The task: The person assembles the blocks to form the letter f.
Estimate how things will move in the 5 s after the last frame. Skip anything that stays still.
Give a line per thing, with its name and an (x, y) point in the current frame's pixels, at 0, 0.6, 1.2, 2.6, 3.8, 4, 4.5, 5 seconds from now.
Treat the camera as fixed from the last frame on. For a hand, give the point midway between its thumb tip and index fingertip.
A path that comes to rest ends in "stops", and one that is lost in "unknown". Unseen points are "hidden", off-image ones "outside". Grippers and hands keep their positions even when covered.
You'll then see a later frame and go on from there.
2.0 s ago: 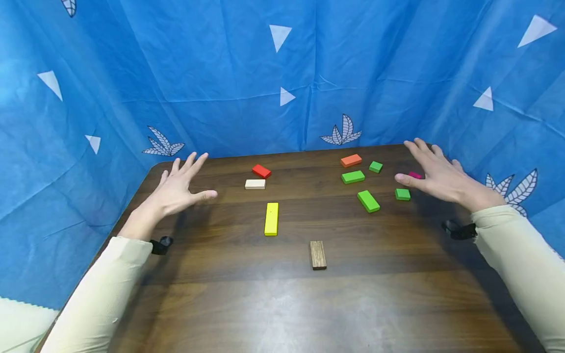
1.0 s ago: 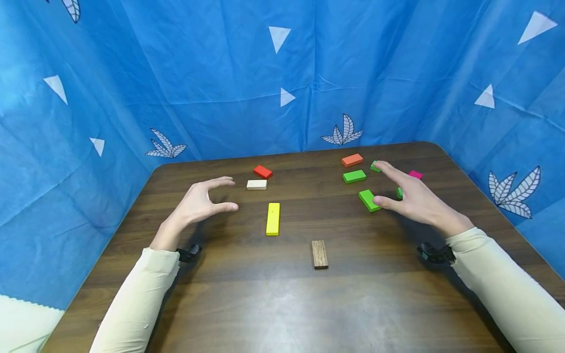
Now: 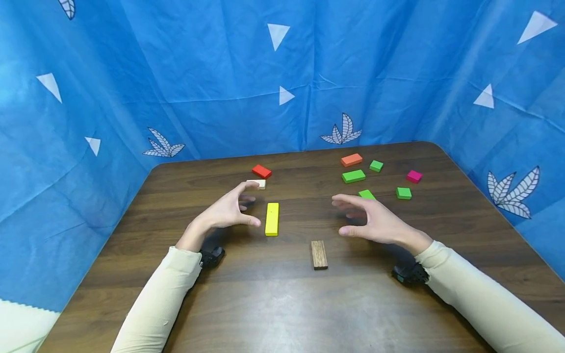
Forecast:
long yellow block: (272, 219) (272, 219) (272, 219) (285, 220) (294, 213) (300, 210) (306, 204) (307, 203)
brown wood-grain block: (319, 255) (319, 255) (319, 255) (318, 252) (316, 243) (316, 238) (316, 230) (313, 229)
left hand: (258, 204) (262, 209) (270, 219) (284, 219) (293, 213) (300, 211) (306, 205) (307, 204)
right hand: (337, 215) (324, 227) (317, 247) (317, 258) (314, 248) (315, 241) (314, 233) (316, 230)

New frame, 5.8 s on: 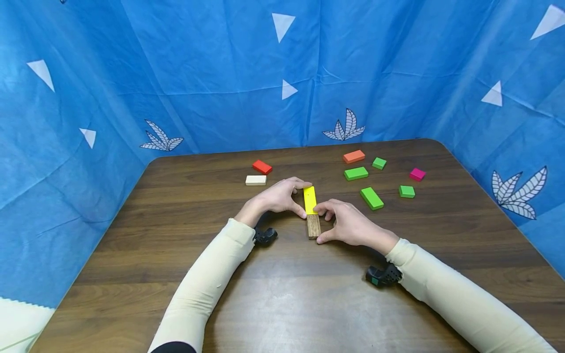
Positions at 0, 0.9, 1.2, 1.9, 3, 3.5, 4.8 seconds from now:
left hand: (310, 200) (310, 201) (310, 202) (310, 201) (309, 201) (308, 199) (260, 176)
right hand: (314, 228) (314, 228) (314, 228) (314, 228) (314, 220) (311, 214) (310, 212)

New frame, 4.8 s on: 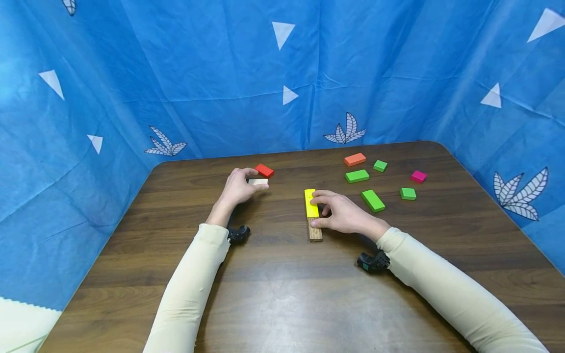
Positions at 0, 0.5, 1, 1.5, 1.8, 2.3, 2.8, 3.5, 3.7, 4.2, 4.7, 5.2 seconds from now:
cream white block: (258, 182) (260, 182) (260, 183) (261, 183) (261, 182) (266, 175) (282, 175) (304, 179) (306, 181) stops
left hand: (261, 179) (263, 180) (262, 182) (262, 183) (262, 182) (268, 172) (283, 173) (305, 178) (308, 180) stops

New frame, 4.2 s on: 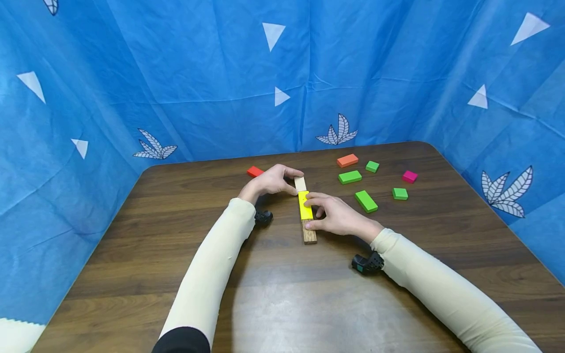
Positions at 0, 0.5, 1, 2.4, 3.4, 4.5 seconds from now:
left hand: (300, 184) (301, 184) (302, 183) (304, 182) (304, 190) (303, 197)

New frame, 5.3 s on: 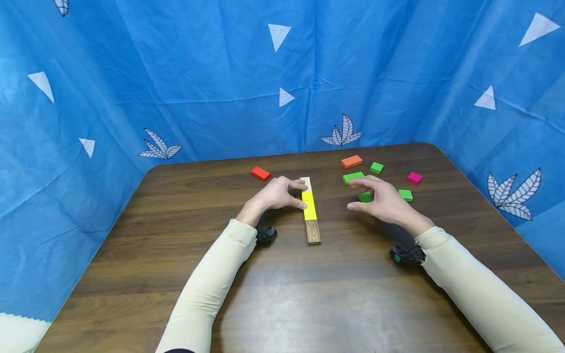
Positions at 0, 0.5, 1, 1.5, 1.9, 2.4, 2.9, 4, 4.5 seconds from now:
green rectangular block: (365, 197) (365, 197) (369, 202) (370, 200) (369, 197) (366, 195) (356, 192) (331, 181) (322, 181)
right hand: (349, 195) (361, 201) (366, 205) (362, 202) (360, 198) (358, 197) (350, 194) (326, 182) (318, 182)

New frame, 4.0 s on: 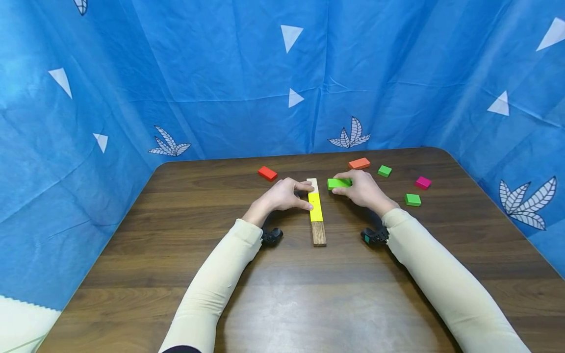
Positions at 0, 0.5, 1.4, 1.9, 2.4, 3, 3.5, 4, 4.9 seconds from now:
green rectangular block: (339, 183) (330, 183) (325, 183) stops

